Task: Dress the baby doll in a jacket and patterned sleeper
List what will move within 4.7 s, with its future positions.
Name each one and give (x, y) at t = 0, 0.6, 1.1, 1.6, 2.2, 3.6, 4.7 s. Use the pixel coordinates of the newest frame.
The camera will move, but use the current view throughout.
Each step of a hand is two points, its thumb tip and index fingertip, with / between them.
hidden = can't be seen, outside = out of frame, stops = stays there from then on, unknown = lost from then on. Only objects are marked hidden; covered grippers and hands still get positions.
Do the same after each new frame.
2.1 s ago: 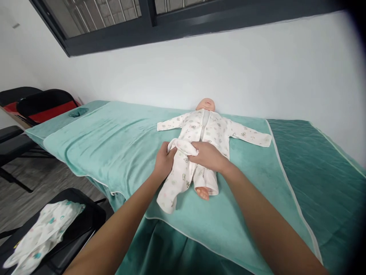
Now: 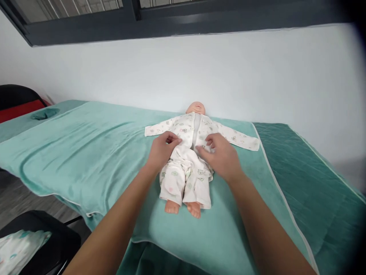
white patterned baby pants: (186, 176) (186, 176) (186, 176) (186, 176) (182, 175) (179, 175) (181, 170)
white patterned baby jacket: (202, 131) (209, 135) (220, 141) (219, 143) (220, 134) stops
left hand: (180, 142)/(178, 142) (162, 139)/(163, 140) (141, 144)/(142, 145) (145, 146)/(146, 142) (164, 154)/(164, 155) (162, 151)/(164, 148) (161, 149)/(161, 147)
right hand: (203, 146)/(206, 142) (220, 139)/(220, 142) (260, 164)/(263, 166) (246, 173)/(247, 167) (211, 167)/(207, 162) (204, 173)/(207, 171) (205, 142)/(208, 146)

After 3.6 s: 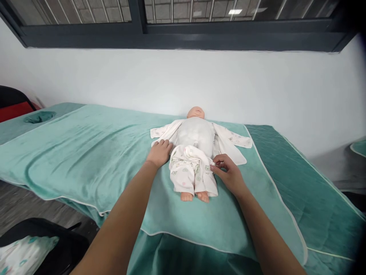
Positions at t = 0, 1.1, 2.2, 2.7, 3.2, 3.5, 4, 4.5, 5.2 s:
white patterned baby pants: (192, 168) (195, 163) (198, 159) (195, 158) (191, 156) (191, 159) (193, 161) stops
left hand: (170, 150)/(171, 148) (169, 148)/(168, 147) (193, 135)/(185, 139) (187, 129)/(181, 134) (184, 129)/(179, 134) (181, 134)/(179, 137) (177, 134)/(177, 133) (178, 142)/(179, 137) (183, 137)/(182, 135)
right hand: (211, 166)/(214, 164) (211, 140)/(213, 144) (213, 137)/(215, 142) (212, 134)/(214, 141) (208, 143)/(211, 146) (209, 148)/(211, 146) (214, 141)/(217, 140) (207, 145)/(210, 144) (209, 142)/(211, 138)

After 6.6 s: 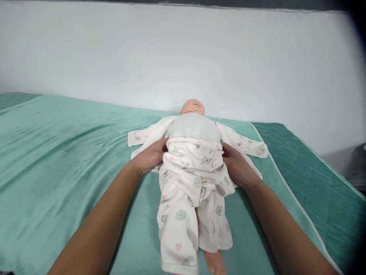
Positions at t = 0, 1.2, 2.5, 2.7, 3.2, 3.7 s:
left hand: (177, 160)/(184, 146) (172, 150)/(178, 148) (180, 134)/(178, 138) (176, 129)/(173, 133) (165, 129)/(159, 133) (170, 141)/(166, 141)
right hand: (211, 158)/(210, 147) (214, 154)/(213, 150) (207, 142)/(210, 147) (201, 132)/(207, 138) (218, 129)/(221, 132) (219, 144)/(217, 140)

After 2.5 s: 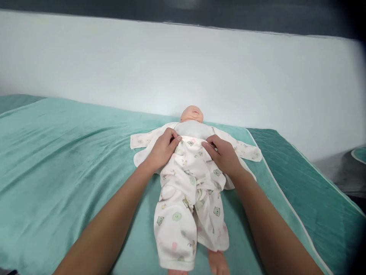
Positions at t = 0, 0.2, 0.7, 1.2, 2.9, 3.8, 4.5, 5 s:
white patterned baby pants: (192, 192) (191, 189) (192, 188) (192, 189) (194, 189) (193, 188) (196, 184) (190, 186)
baby doll: (192, 154) (192, 154) (192, 154) (192, 154) (192, 154) (193, 150) (194, 146) (192, 145)
left hand: (181, 137)/(179, 141) (177, 133)/(174, 137) (166, 132)/(161, 136) (171, 143)/(168, 144) (175, 145)/(180, 142) (175, 152)/(181, 147) (184, 141)/(183, 139) (178, 136)/(182, 138)
right hand: (205, 145)/(209, 150) (200, 136)/(206, 141) (216, 133)/(219, 136) (216, 147)/(215, 143) (209, 149)/(205, 140) (208, 150)/(203, 147) unknown

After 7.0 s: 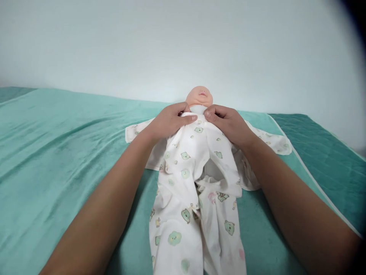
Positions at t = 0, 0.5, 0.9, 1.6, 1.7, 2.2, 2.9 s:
white patterned baby pants: (196, 185) (196, 179) (196, 179) (196, 179) (196, 179) (196, 189) (201, 208)
left hand: (198, 116)/(189, 121) (192, 106)/(186, 111) (190, 110)/(188, 115) (182, 111)/(183, 112) (182, 111)/(185, 111) (167, 139)/(174, 130) (161, 147)/(165, 145)
right hand: (205, 114)/(209, 123) (214, 109)/(217, 120) (214, 108)/(215, 117) (214, 112)/(215, 117) (214, 113)/(216, 115) (238, 160)/(240, 140) outside

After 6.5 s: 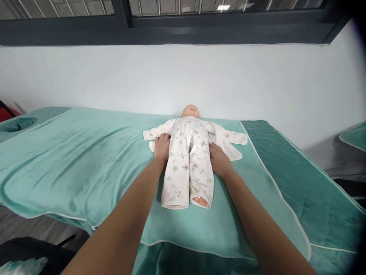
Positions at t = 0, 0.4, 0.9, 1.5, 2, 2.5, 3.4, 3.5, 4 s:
white patterned baby pants: (189, 159) (189, 159) (195, 157) (198, 156) (191, 164) stops
white patterned baby jacket: (216, 134) (216, 134) (216, 134) (216, 134) (216, 134) (218, 140) (201, 135) (200, 133) (187, 128)
left hand: (171, 141)/(173, 140) (176, 155)/(180, 150) (187, 163)/(189, 153) (184, 154)/(183, 150) (172, 162)/(173, 166) (153, 146)/(148, 141) (152, 145)/(152, 147) (153, 144)/(153, 148) (195, 148)/(195, 154)
right hand: (209, 152)/(203, 145) (205, 157)/(199, 154) (201, 159)/(199, 150) (203, 159)/(204, 147) (213, 163)/(211, 166) (235, 157)/(234, 153) (197, 159)/(196, 164) (201, 152)/(199, 156) (191, 120)/(197, 124)

